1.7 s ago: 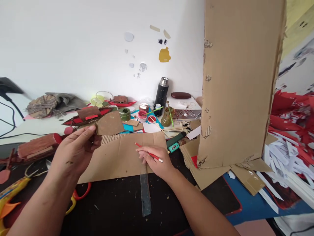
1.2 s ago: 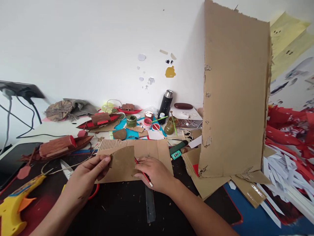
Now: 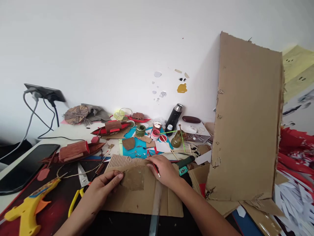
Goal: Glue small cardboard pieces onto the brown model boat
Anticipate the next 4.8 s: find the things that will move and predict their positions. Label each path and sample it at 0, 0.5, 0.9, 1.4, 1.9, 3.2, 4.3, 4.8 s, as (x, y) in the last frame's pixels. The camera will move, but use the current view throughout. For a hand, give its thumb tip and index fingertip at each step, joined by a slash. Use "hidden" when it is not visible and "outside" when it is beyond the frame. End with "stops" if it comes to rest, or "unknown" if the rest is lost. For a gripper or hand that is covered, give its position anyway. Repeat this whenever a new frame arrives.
small cardboard piece: (133, 178) (133, 164) (142, 159) (145, 157) (150, 154) (153, 154) (154, 167) (151, 165)
red pencil: (155, 168) (157, 160) (155, 159) hidden hidden hidden hidden hidden
brown and red model boat: (112, 128) (112, 128) (112, 128) (112, 128) (112, 128) (116, 120) (143, 163) (143, 161)
left hand: (125, 173)/(122, 183) (126, 159)/(122, 169) (137, 153)/(128, 164) (140, 151)/(132, 161) (126, 133)/(119, 135) (117, 121)/(109, 105) (141, 166)/(148, 152) (140, 164)/(148, 152)
right hand: (148, 164)/(144, 160) (162, 158)/(152, 153) (157, 157)/(154, 154) (153, 154)/(151, 159) (157, 153)/(155, 159) (160, 153)/(159, 158) (163, 166)/(162, 171) (158, 164)/(156, 166)

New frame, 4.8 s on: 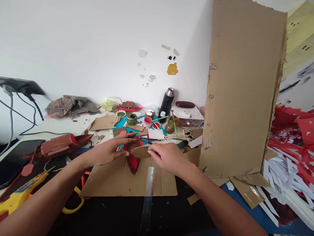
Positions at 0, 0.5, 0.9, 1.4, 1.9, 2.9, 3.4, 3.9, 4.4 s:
small cardboard piece: (141, 152) (140, 154) (139, 154) (137, 155) (139, 154) (136, 155) stops
right hand: (148, 150)/(147, 153) (147, 151)/(150, 154) (147, 151)/(150, 155) (142, 152)/(141, 155) (147, 156)/(144, 155) (144, 154)/(141, 156) stops

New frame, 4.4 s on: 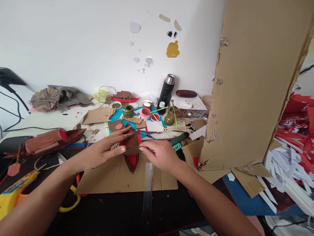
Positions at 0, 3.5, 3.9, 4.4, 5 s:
small cardboard piece: (132, 150) outside outside (40, 215) (52, 201)
yellow hot glue gun: (12, 195) (43, 180) (73, 176) (83, 174) (94, 172)
left hand: (127, 149)/(135, 134) outside outside/(39, 205) (3, 226)/(46, 189) (31, 205)/(55, 178)
right hand: (140, 147)/(137, 149) (8, 213)/(52, 182) (48, 196)/(70, 182) (50, 193)/(60, 189) (68, 190)/(74, 189)

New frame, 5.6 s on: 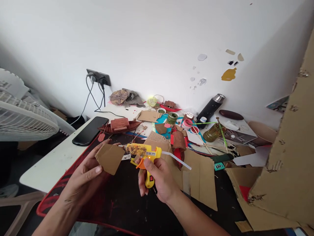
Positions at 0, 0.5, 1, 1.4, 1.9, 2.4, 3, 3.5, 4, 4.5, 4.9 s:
small cardboard piece: (110, 158) (108, 159) (112, 159) (115, 159) (119, 160) (121, 164) (120, 164) (119, 165) (118, 165) stops
left hand: (100, 164)/(104, 140) (102, 167)/(105, 145) (107, 167)/(108, 145) (114, 165)/(114, 143) (119, 167)/(120, 146) (119, 172)/(121, 149) (119, 172)/(120, 149) (117, 173)/(120, 150) (116, 173)/(118, 149) (114, 174)/(117, 151) (113, 174)/(115, 151)
right hand: (145, 156)/(134, 164) (143, 152)/(134, 163) (145, 154)/(137, 168) (144, 159)/(144, 174) (145, 159)/(143, 176) (143, 161)/(142, 177) (142, 161)/(146, 180) (140, 163)/(147, 180) (141, 162)/(147, 180) (142, 161)/(149, 178) (143, 160)/(149, 178)

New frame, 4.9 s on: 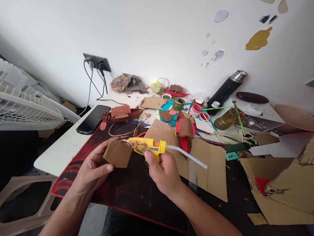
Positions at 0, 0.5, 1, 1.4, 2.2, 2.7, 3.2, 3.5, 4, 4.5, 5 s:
small cardboard piece: (118, 153) (116, 153) (116, 153) (113, 153) (112, 153) (111, 152) (109, 152) (108, 152) (102, 146) (113, 145) (119, 144)
yellow hot glue gun: (148, 147) (149, 146) (148, 146) (148, 146) (148, 146) (148, 146) (148, 146) (148, 146) (148, 146) (144, 150) (142, 152)
left hand: (113, 164)/(116, 140) (110, 164)/(114, 139) (109, 164)/(112, 140) (107, 163)/(112, 139) (106, 164)/(109, 139) (105, 164)/(107, 139) (104, 164)/(107, 138) (104, 164)/(106, 139) (100, 156)/(97, 134) (115, 157)/(108, 135) (121, 158)/(116, 135)
right hand: (144, 150)/(152, 168) (145, 150)/(153, 167) (144, 149)/(153, 167) (144, 149)/(152, 167) (143, 149)/(153, 166) (144, 149)/(153, 166) (144, 150)/(153, 166) (144, 150)/(154, 166) (144, 148)/(147, 161) (142, 153)/(139, 165) (139, 156)/(143, 171)

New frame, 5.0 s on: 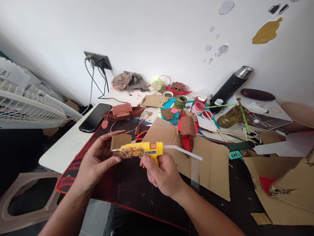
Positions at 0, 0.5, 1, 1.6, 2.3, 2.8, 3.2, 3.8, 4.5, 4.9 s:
small cardboard piece: (121, 142) (121, 143) (120, 143) (118, 142) (116, 142) (113, 141) (111, 141) (107, 141) (103, 141) (104, 140)
left hand: (123, 156)/(117, 133) (124, 156)/(118, 133) (122, 156)/(116, 135) (119, 154)/(113, 133) (116, 153)/(111, 133) (114, 152)/(107, 131) (112, 151)/(105, 131) (108, 151)/(101, 131) (104, 149)/(96, 129) (105, 150)/(97, 129)

